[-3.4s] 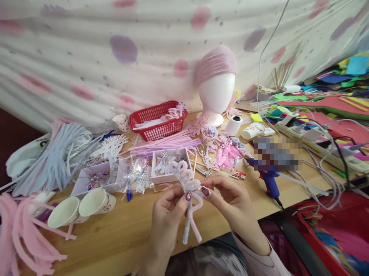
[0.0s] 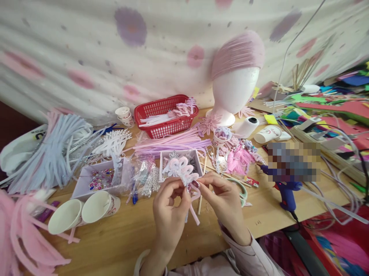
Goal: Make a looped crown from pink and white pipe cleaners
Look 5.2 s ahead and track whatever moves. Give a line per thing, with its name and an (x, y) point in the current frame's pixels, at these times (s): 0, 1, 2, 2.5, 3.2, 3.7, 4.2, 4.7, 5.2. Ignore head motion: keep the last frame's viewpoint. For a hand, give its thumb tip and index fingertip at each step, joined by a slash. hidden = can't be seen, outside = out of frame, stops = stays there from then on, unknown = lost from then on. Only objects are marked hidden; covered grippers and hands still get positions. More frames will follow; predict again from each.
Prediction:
pink and white looped pipe cleaner piece: (186, 178) (189, 189) (219, 235) (207, 209) (195, 186) (184, 181) (188, 183) stops
left hand: (186, 187)/(189, 187) (197, 194)/(194, 191) (221, 246)/(222, 248) (212, 224)/(214, 223) (197, 194)/(198, 194) (185, 188)/(186, 186) (189, 189)/(191, 187) (190, 190)/(191, 189) (188, 192)/(188, 193)
right hand: (196, 182)/(195, 185) (219, 184)/(213, 184) (243, 243)/(235, 241) (221, 225)/(214, 216) (224, 178)/(219, 174) (195, 195)/(196, 196) (204, 192)/(202, 188) (203, 192)/(200, 186) (206, 195)/(200, 189)

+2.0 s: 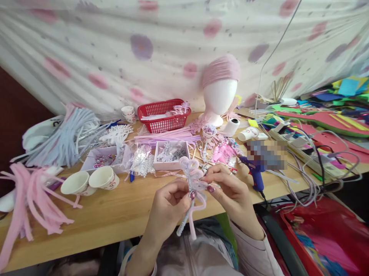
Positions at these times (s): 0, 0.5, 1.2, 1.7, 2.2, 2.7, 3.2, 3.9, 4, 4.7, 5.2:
pink and white looped pipe cleaner piece: (193, 182) (187, 170) (182, 161) (174, 157) (176, 159) (176, 157) (175, 156) (174, 158) (173, 158) (177, 159) (179, 160)
left hand: (194, 192)/(194, 193) (190, 180)/(191, 180) (182, 165)/(183, 166) (174, 162)/(174, 160) (177, 162)/(178, 162) (176, 160)/(178, 162) (174, 158)/(175, 164) (176, 161)/(180, 159) (176, 161)/(179, 159) (180, 163)/(180, 165) (182, 165)/(181, 168)
right hand: (207, 184)/(201, 181) (195, 178)/(191, 172) (202, 152)/(200, 151) (181, 166)/(181, 168) (188, 165)/(186, 161) (186, 163)/(184, 158) (189, 166)/(184, 159) (187, 163)/(182, 159) (187, 164)/(182, 159) (188, 163)/(185, 163) (189, 162)/(188, 162)

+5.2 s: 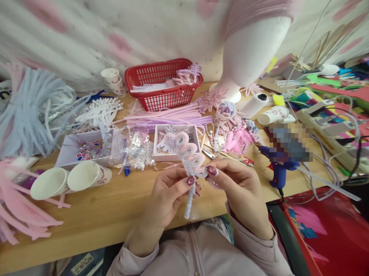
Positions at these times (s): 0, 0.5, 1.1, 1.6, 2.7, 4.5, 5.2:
pink and white looped pipe cleaner piece: (192, 165) (192, 166) (189, 162) (188, 161) (188, 163) (189, 158) (190, 159)
blue hot glue gun: (279, 164) (279, 164) (279, 164) (279, 164) (279, 164) (259, 207) (256, 208)
left hand: (198, 177)/(195, 175) (200, 178)/(196, 180) (191, 175)/(189, 178) (199, 175)/(187, 174) (198, 173)/(195, 171) (198, 171)/(194, 172) (202, 174)/(197, 174)
right hand: (208, 170)/(207, 172) (208, 171)/(205, 171) (203, 173)/(198, 169) (270, 178)/(271, 188) (212, 171)/(211, 166) (230, 210)/(236, 210) (228, 208)/(238, 212)

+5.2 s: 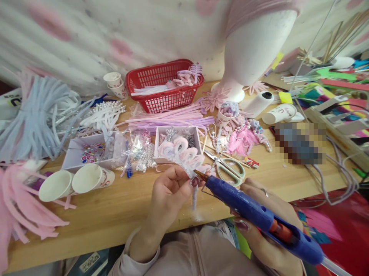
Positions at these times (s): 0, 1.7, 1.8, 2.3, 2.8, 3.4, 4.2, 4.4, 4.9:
pink and white looped pipe cleaner piece: (190, 163) (192, 162) (192, 162) (189, 167) (194, 170) (193, 172) (191, 173) (188, 171) (184, 168)
blue hot glue gun: (258, 216) (280, 168) stops
left hand: (202, 178)/(196, 177) (202, 174)/(199, 168) (203, 174)/(201, 170) (198, 181)/(194, 180) (198, 185)/(195, 189) (198, 188)/(194, 193) (193, 187)/(189, 192) (191, 185)/(188, 190) (187, 181)/(184, 183)
right hand: (228, 214)/(239, 218) (277, 184)/(282, 195) (284, 202)/(288, 212) (208, 182)/(210, 186) (211, 177)/(208, 183) (209, 178)/(204, 183) (216, 176)/(197, 176) (215, 177)/(195, 177) (201, 177)/(195, 186)

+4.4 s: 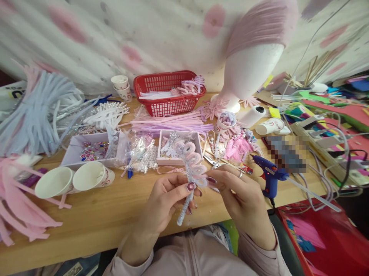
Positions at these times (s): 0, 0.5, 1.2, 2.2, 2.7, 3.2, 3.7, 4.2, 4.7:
pink and white looped pipe cleaner piece: (194, 171) (190, 168) (186, 162) (186, 167) (182, 164) (182, 166) (184, 167) (189, 169) (188, 167)
left hand: (198, 183)/(193, 189) (192, 181)/(189, 182) (187, 173)/(188, 173) (188, 177)/(189, 175) (185, 173)/(188, 173) (188, 176)/(190, 175) (190, 177)/(196, 187) (196, 180)/(196, 180) (195, 178)/(194, 179)
right hand: (217, 177)/(201, 176) (205, 177)/(199, 185) (197, 177)/(191, 183) (197, 182)/(193, 197) (190, 187)/(189, 198) (188, 181)/(193, 179) (195, 182)/(191, 178) (199, 182)/(197, 186) (201, 181)/(196, 184)

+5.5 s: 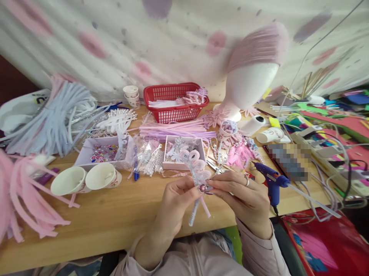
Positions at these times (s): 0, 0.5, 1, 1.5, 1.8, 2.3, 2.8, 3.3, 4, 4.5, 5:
pink and white looped pipe cleaner piece: (198, 174) (200, 173) (200, 172) (201, 170) (204, 172) (202, 172) (202, 172) (200, 171) (190, 166) (183, 164) (179, 160)
left hand: (206, 186)/(204, 193) (206, 187)/(212, 190) (203, 187)/(207, 182) (201, 183)/(205, 186) (202, 183)/(206, 188) (199, 182)/(201, 190) (197, 183)/(201, 191) (198, 183)/(201, 191) (192, 175)/(191, 176) (194, 171)/(187, 178) (188, 168)/(181, 174)
right hand: (211, 187)/(207, 184) (214, 187)/(212, 184) (212, 185)/(209, 183) (207, 182)/(205, 182) (208, 184)/(207, 182) (212, 179)/(209, 175) (206, 176)/(204, 180) (207, 176)/(204, 180) (218, 164)/(215, 172) (226, 163)/(220, 171) (232, 165)/(227, 189)

